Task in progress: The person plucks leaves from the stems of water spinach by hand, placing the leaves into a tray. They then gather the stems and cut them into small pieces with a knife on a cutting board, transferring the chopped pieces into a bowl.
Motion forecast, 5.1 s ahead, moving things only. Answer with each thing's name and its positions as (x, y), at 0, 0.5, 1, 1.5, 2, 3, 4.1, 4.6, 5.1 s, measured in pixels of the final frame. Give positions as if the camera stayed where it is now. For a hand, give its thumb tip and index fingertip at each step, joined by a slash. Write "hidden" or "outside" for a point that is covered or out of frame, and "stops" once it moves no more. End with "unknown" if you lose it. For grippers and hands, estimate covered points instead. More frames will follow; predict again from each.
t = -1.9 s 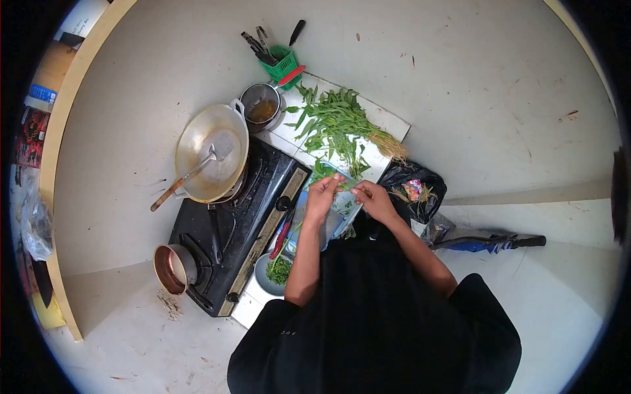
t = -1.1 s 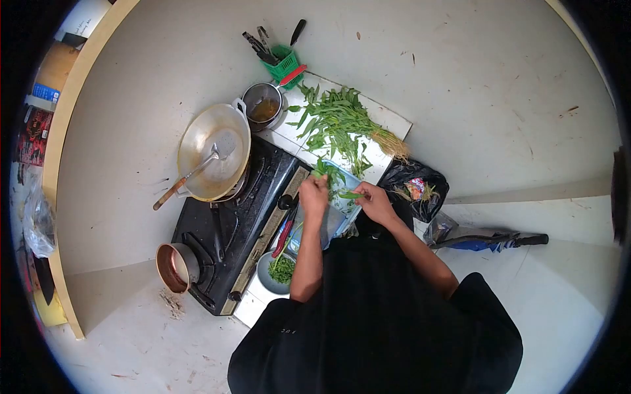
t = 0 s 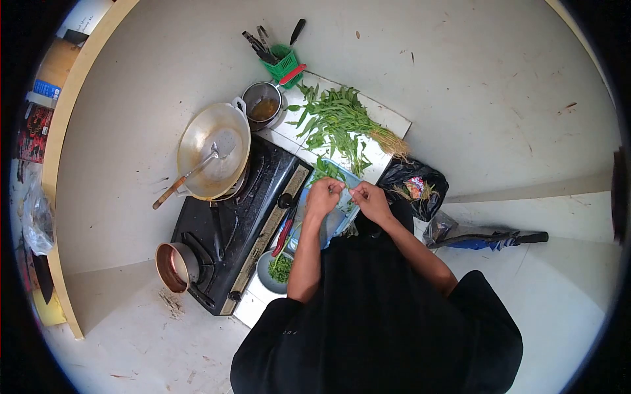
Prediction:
water spinach stalk: (348, 189) (374, 201) (339, 199) (304, 216) (297, 223) (305, 213) (305, 213) hidden hidden
left hand: (340, 185)/(340, 184) (312, 163)/(311, 160) (337, 197)/(337, 196) (277, 221)/(277, 219) (278, 248)/(276, 247) (319, 218)/(315, 215) (336, 205)/(333, 201) (337, 203)/(335, 200) (337, 192)/(337, 190)
right hand: (350, 189)/(354, 193) (367, 185)/(367, 190) (340, 198)/(339, 198) (337, 212)/(335, 208) (316, 205)/(312, 199) (355, 161)/(360, 158) (357, 171)/(361, 164) (359, 153)/(361, 150) (352, 170)/(346, 166)

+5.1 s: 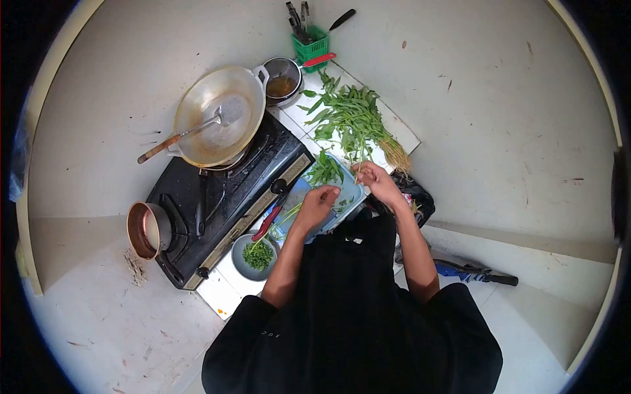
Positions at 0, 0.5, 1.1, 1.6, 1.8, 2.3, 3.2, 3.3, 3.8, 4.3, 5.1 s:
water spinach stalk: (359, 167) (349, 185) (346, 199) (353, 188) (352, 193) (355, 200) (350, 201) (353, 202) (353, 195) (354, 207) (339, 210)
left hand: (338, 192)/(338, 189) (349, 185)/(348, 183) (341, 185)/(343, 190) (326, 168)/(326, 173) (350, 188)/(351, 190) (329, 166)/(330, 169) (323, 158)/(320, 163) (324, 158)/(323, 162) (348, 171)/(344, 174) (333, 157)/(327, 170) (335, 209)/(334, 203)
right hand: (359, 174)/(354, 168) (348, 198)/(347, 198) (353, 199)/(348, 204) (356, 194)/(350, 196) (355, 194)/(349, 196) (360, 196)/(354, 199) (355, 196)/(350, 198) (360, 199)/(356, 201) (359, 199)/(357, 199) (360, 205)/(357, 206) (346, 210)/(346, 211)

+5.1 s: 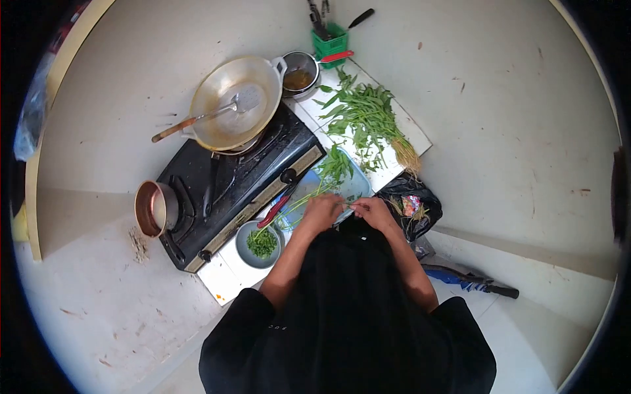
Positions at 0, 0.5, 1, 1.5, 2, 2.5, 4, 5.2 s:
red-handled knife: (282, 202) (282, 202) (282, 202) (285, 198) (281, 208) (269, 246) (307, 226) (316, 223)
water spinach stalk: (346, 204) (318, 198) hidden hidden hidden hidden hidden hidden
bunch of bare water spinach stems: (305, 200) (305, 200) (305, 200) (303, 207) (297, 213) (292, 224) (299, 219) (302, 215)
left hand: (342, 202)/(342, 196) (315, 207)/(316, 206) (324, 197)/(322, 194) (277, 208)/(273, 205) (271, 229)/(264, 223) (266, 271)/(261, 266) (312, 247)/(307, 248) (323, 243)/(319, 245)
right hand: (353, 205)/(353, 205) (346, 196)/(345, 195) (361, 184)/(362, 180) (325, 192)/(318, 183) (324, 192)/(320, 191) (328, 199)/(326, 198) (321, 208)/(317, 202) (325, 206)/(321, 205)

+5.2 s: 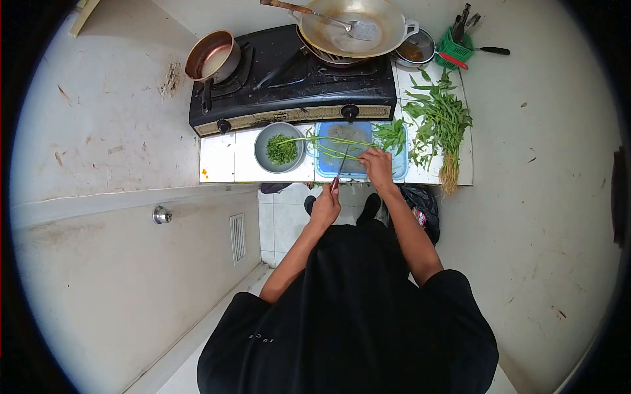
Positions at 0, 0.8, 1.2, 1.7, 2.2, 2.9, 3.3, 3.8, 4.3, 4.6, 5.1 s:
red-handled knife: (340, 168) (339, 173) (341, 171) (335, 169) (330, 164) (325, 167) (327, 167) (321, 170) (330, 162) (329, 165) (325, 167)
bunch of bare water spinach stems: (341, 149) (336, 147) (335, 146) (338, 144) (325, 143) (339, 139) (333, 138) (334, 140) (344, 140) (338, 139) (332, 138)
left hand: (336, 188)/(330, 187) (336, 191)/(330, 188) (338, 188)/(331, 188) (332, 188)/(326, 187) (326, 188)/(323, 186) (322, 187)/(320, 185) (324, 187)/(321, 185) (318, 191)/(315, 192) (327, 182)/(324, 180) (325, 186)/(322, 182) (321, 189)/(319, 186)
right hand: (361, 159)/(358, 156) (351, 157)/(349, 155) (351, 156)/(350, 155) (365, 154)/(365, 151) (337, 154)/(338, 144) (394, 168)/(390, 161) (361, 146)/(360, 139) (363, 148)/(365, 142) (376, 149)/(377, 139) (357, 148)/(356, 143) (360, 146)/(359, 144)

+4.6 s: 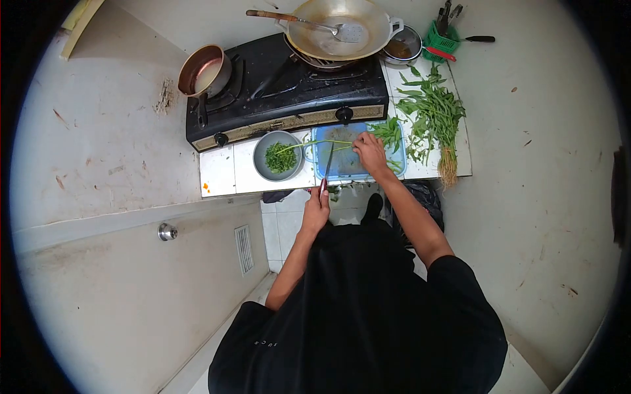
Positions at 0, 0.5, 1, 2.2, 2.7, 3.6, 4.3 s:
red-handled knife: (328, 168) (325, 171) (323, 171) (337, 160) (344, 160) (346, 169) (332, 166)
left hand: (326, 190)/(323, 186) (323, 193)/(320, 190) (322, 191)/(320, 189) (334, 178)/(331, 176) (341, 179)/(337, 178) (345, 188)/(339, 187) (329, 184)/(325, 184)
right hand: (354, 149)/(353, 144) (357, 147)/(356, 145) (398, 158)/(397, 155) (393, 139)/(394, 136) (359, 157)/(356, 145) (360, 155)/(359, 145) (362, 158)/(359, 155)

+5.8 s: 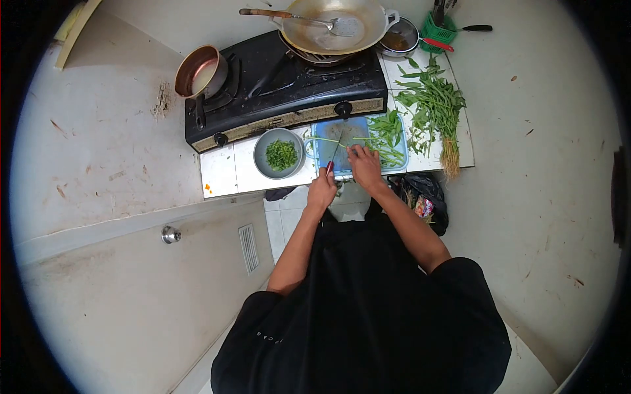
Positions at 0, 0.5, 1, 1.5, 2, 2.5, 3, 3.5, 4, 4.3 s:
red-handled knife: (334, 155) (329, 166) (312, 165) (306, 167) (311, 164) (311, 168) (311, 168) (323, 166) stops
bunch of bare water spinach stems: (336, 142) (337, 142) (320, 139) (324, 146) (333, 149) (328, 147) (323, 150) (331, 149) stops
left hand: (331, 170)/(326, 170) (324, 188)/(321, 186) (312, 189)/(311, 185) (308, 191)/(307, 189) (311, 185)/(310, 181) (312, 191)/(310, 186) (314, 188)/(310, 183) (324, 184)/(321, 184) (322, 184)/(319, 180) (319, 183)/(316, 182)
right hand: (350, 158)/(348, 147) (358, 154)/(353, 145) (337, 140)/(329, 134) (338, 145)/(330, 140) (377, 135)/(373, 131) (340, 143)/(336, 139) (328, 149)/(325, 145) (340, 150)/(334, 145) (338, 152)/(335, 143) (342, 154)/(339, 146)

